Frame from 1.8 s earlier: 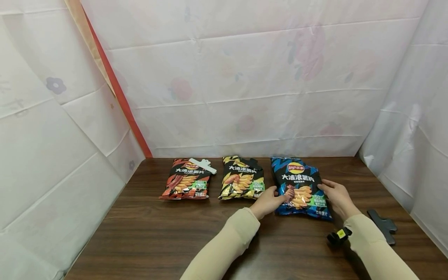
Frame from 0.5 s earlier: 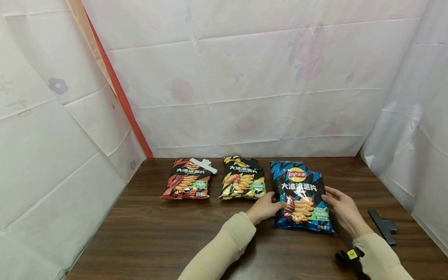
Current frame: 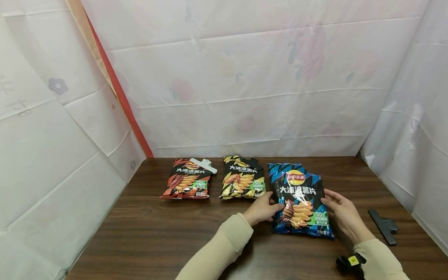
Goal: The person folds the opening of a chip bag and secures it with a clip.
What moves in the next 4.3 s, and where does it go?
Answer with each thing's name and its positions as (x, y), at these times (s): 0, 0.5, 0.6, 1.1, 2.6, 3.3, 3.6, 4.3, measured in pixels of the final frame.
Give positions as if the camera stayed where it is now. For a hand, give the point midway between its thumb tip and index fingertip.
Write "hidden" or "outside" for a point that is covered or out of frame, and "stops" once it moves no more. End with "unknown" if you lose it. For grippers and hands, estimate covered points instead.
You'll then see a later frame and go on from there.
blue chip bag: (299, 199) (295, 201) (293, 202) (286, 202) (269, 204) (264, 205) stops
left hand: (273, 199) (267, 200) (266, 200) (259, 202) (243, 202) (238, 203) stops
right hand: (317, 194) (312, 195) (310, 195) (303, 196) (286, 195) (284, 189) (282, 185) (278, 186)

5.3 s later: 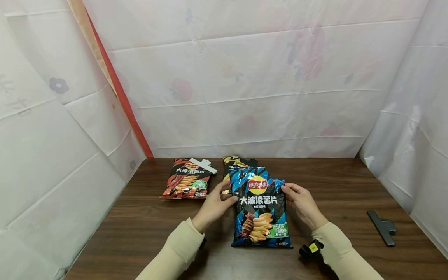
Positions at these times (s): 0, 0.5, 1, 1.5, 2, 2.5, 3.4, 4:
left hand: (227, 189) (227, 173) (243, 165) (254, 165) stops

